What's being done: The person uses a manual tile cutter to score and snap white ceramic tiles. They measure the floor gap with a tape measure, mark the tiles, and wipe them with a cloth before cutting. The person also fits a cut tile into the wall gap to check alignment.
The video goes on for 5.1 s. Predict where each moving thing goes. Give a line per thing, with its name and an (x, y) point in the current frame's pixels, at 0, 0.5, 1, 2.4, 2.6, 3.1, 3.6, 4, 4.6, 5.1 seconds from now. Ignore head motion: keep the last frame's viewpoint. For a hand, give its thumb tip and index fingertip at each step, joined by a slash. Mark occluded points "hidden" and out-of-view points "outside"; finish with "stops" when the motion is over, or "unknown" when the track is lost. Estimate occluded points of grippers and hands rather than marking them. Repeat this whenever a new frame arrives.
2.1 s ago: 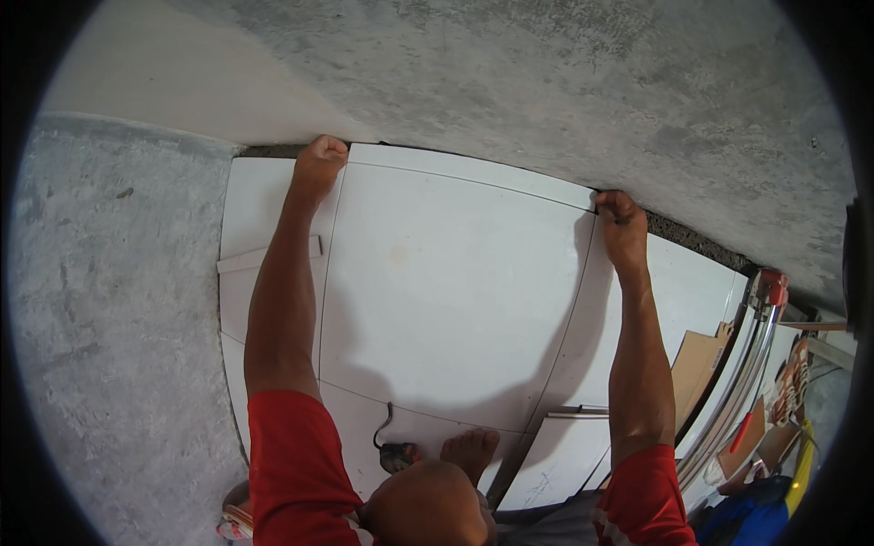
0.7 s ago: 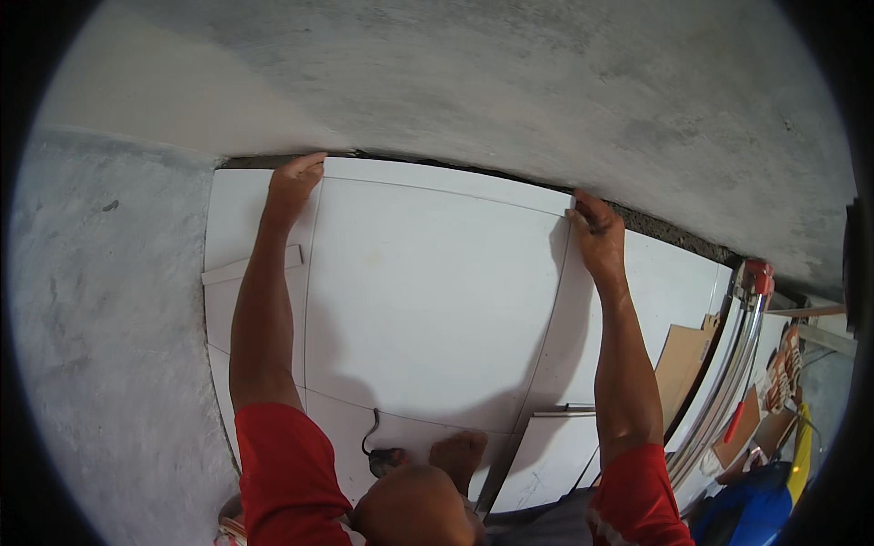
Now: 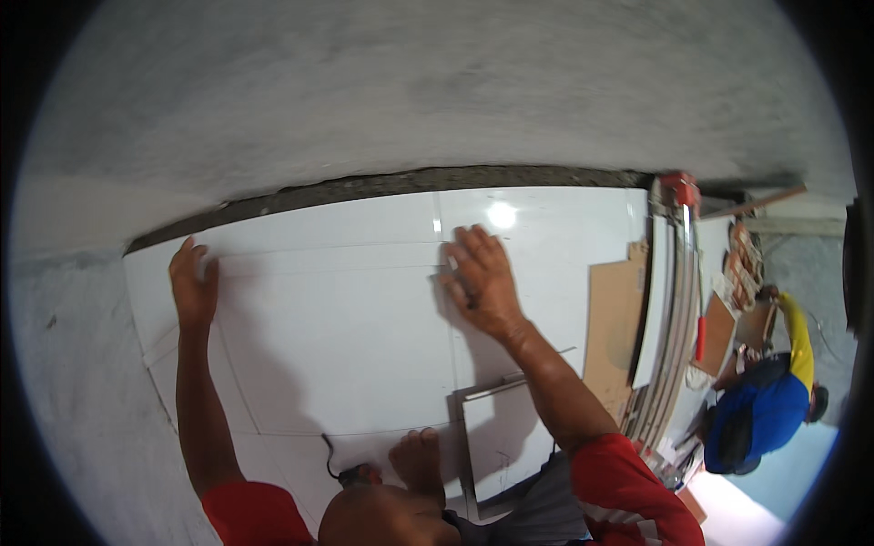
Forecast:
long narrow white tile strip: (328, 257) (323, 239) stops
wider white tile strip: (658, 303) (658, 303) (658, 303) (632, 356) (623, 385) (586, 414) (593, 407) (587, 409) (579, 410) (596, 417)
thin white tile offcut strip: hidden (545, 413) (545, 413) (545, 413) (545, 413) (545, 413) (539, 414) (537, 417) (502, 367) (553, 340)
left hand: (213, 265)/(206, 249) (364, 392)/(364, 374) (399, 426)/(396, 395) (553, 442)/(566, 405) (581, 407)/(571, 368) (536, 403)/(526, 378) (544, 409)/(536, 386) (546, 410)/(532, 394) (522, 369)/(508, 361) (557, 358)/(546, 352)
right hand: (452, 279)/(451, 249) (576, 395)/(589, 374) (599, 401)/(620, 377) (590, 402)/(618, 379) (578, 427)/(603, 402) (552, 436)/(580, 411) (559, 432)/(580, 409) (547, 436)/(579, 407) (549, 429)/(564, 413) (559, 425)/(572, 405)

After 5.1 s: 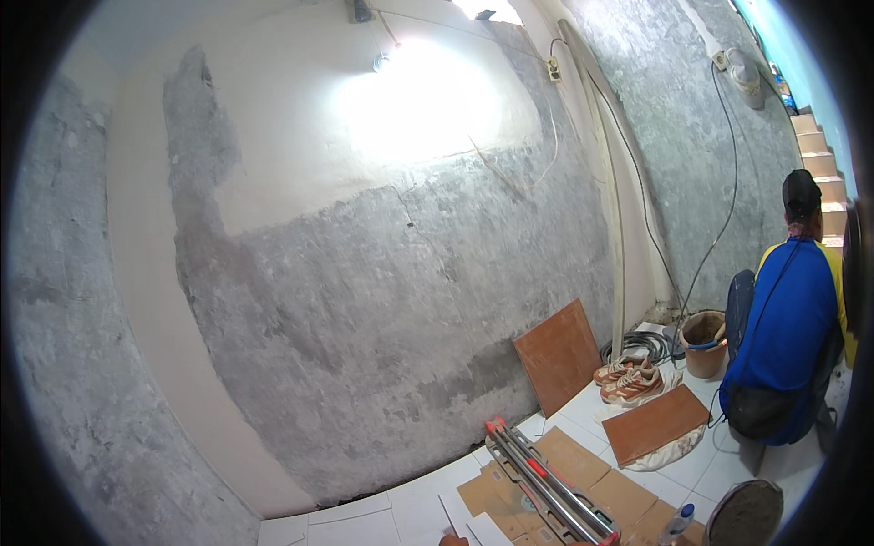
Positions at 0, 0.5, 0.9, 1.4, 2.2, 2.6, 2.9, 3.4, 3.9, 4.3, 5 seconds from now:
thin white tile offcut strip: (455, 523) (468, 542) outside outside outside stops
small white tile piece: (536, 429) (536, 429) (536, 429) (536, 429) (536, 429) (536, 429) (536, 429) (536, 429) (538, 428) (529, 453) outside
left hand: (475, 534)/(473, 537) outside outside outside outside (432, 540)/(430, 543) (432, 545)/(429, 545) outside outside outside outside
right hand: outside outside outside outside (540, 431)/(551, 433) (552, 429)/(553, 432) (555, 454)/(555, 454) (556, 443)/(561, 440) (545, 431)/(551, 427) (537, 460)/(540, 463) outside

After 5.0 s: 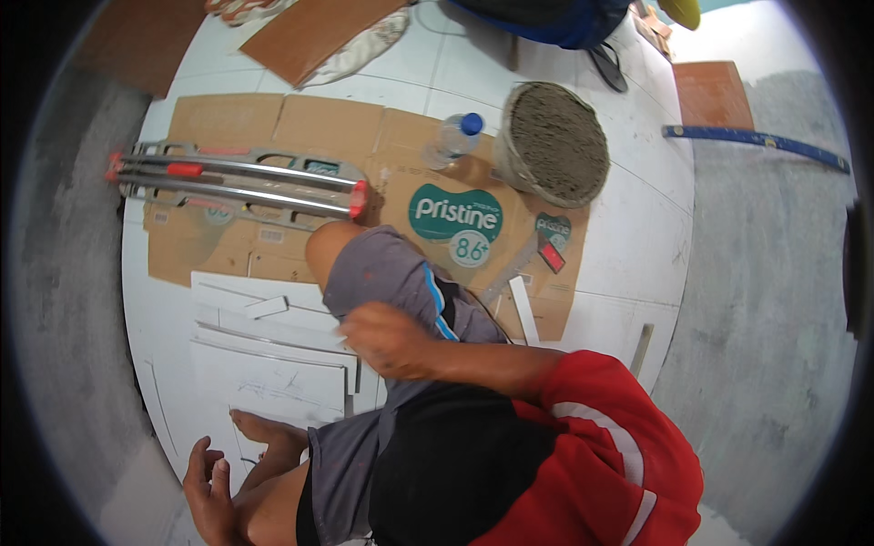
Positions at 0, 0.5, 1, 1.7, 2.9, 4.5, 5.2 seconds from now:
long thin white tile sliver: (524, 311) (519, 308) (504, 284) (204, 317) (263, 325) (256, 316) (256, 316)
left hand: (230, 470)/(210, 442) (218, 444)/(206, 427) (232, 449)/(215, 431) (270, 501)/(240, 485) (278, 508)/(253, 498) (346, 455)/(347, 449) (355, 454)/(354, 449)
right hand: (354, 344)/(344, 330) (514, 325)/(531, 308) (510, 305)/(507, 274) (171, 283)/(165, 257) (292, 345)/(287, 333) (337, 361)/(309, 364) (335, 376)/(314, 370)

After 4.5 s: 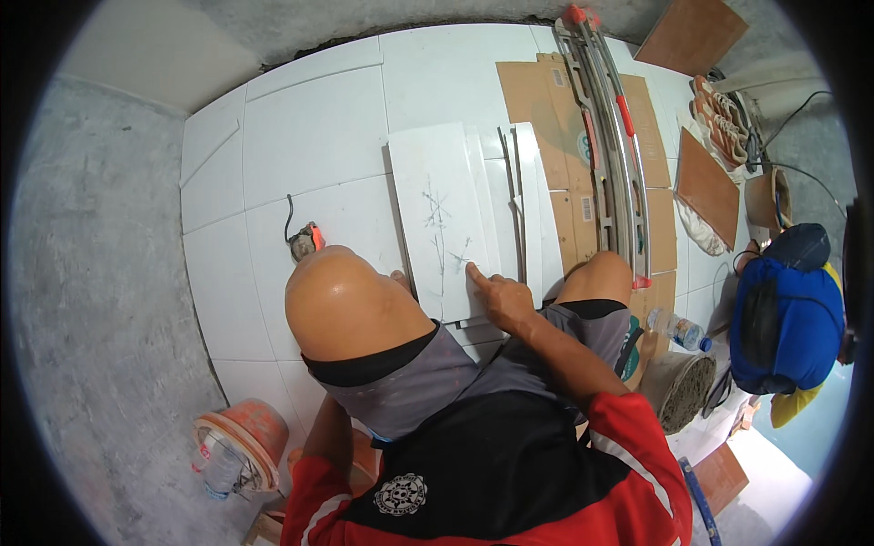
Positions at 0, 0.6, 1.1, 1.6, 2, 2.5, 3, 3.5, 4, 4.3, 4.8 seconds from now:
light blue and white cloth: hidden hidden hidden hidden (405, 502) (405, 502) (405, 502) (348, 434) (148, 393) (158, 333) (324, 263)
left hand: (360, 326)/(357, 322) (355, 332)/(352, 326) (326, 362)/(321, 352) (415, 408)/(398, 394) (424, 412)/(412, 421) (449, 482)/(441, 476) (437, 457)/(415, 448) (371, 459)/(340, 444) (105, 476)/(86, 453) unknown
right hand: (490, 295)/(472, 265) (476, 298)/(470, 273) (498, 274)/(499, 271) (504, 287)/(507, 290) (492, 283)/(492, 283) (506, 286)/(506, 288) (502, 289)/(501, 292) (489, 300)/(488, 305) (463, 275)/(446, 227) (391, 289)/(368, 203) (448, 289)/(449, 270)

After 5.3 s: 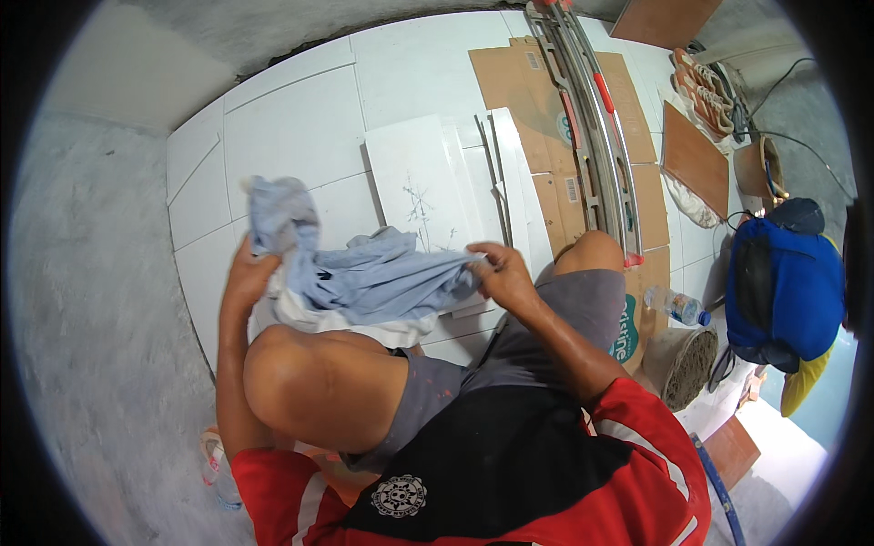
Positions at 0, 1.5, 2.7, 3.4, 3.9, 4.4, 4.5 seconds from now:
light blue and white cloth: (358, 273) (391, 256) (364, 196) (364, 212) (385, 218) (387, 267) (388, 265)
left hand: (277, 256)/(272, 228) (392, 174)/(391, 127) (374, 145)/(381, 119) (372, 143)/(373, 135) stops
right hand: (463, 270)/(460, 259) (434, 296)/(456, 254) (405, 170)/(408, 146) (406, 197)/(401, 178) (429, 197)/(421, 166) (460, 320)/(459, 303) (450, 315)/(453, 294)

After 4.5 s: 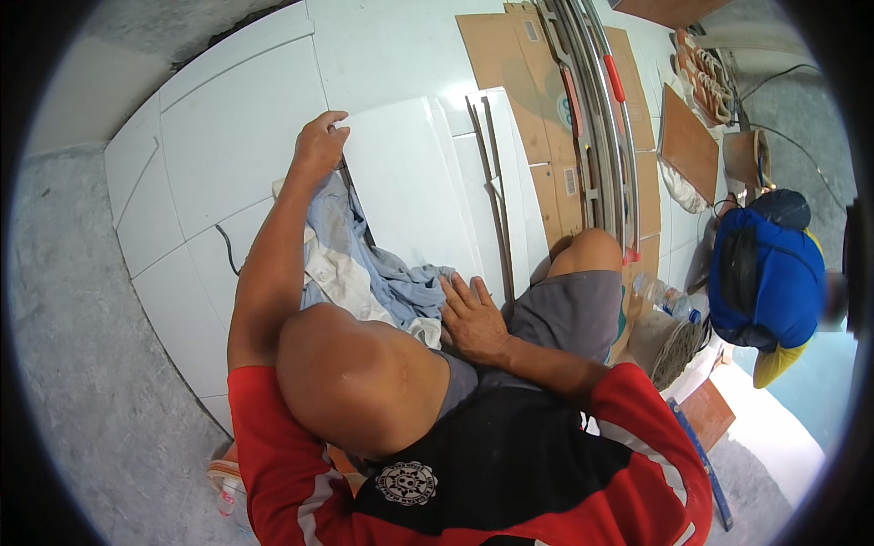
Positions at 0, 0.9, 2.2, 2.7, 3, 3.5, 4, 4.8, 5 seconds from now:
light blue and white cloth: (371, 276) (362, 270) (375, 280) (379, 284) (366, 280) (370, 280) (388, 290) (382, 295) (382, 295)
left hand: (347, 130)/(345, 119) (356, 124)/(347, 118) (351, 124)/(344, 119) (351, 123)/(341, 122) (353, 122)/(345, 120) (353, 121)/(345, 117) (352, 122)/(344, 118) (385, 284)/(367, 222) (400, 295)/(382, 232)
right hand: (444, 325)/(445, 302) (433, 303)/(432, 300) (454, 319)/(453, 312) (466, 333)/(465, 324) (437, 317)/(435, 311) (446, 321)/(442, 316) (482, 326)/(481, 319) (487, 301)/(488, 297) (491, 292)/(484, 297)

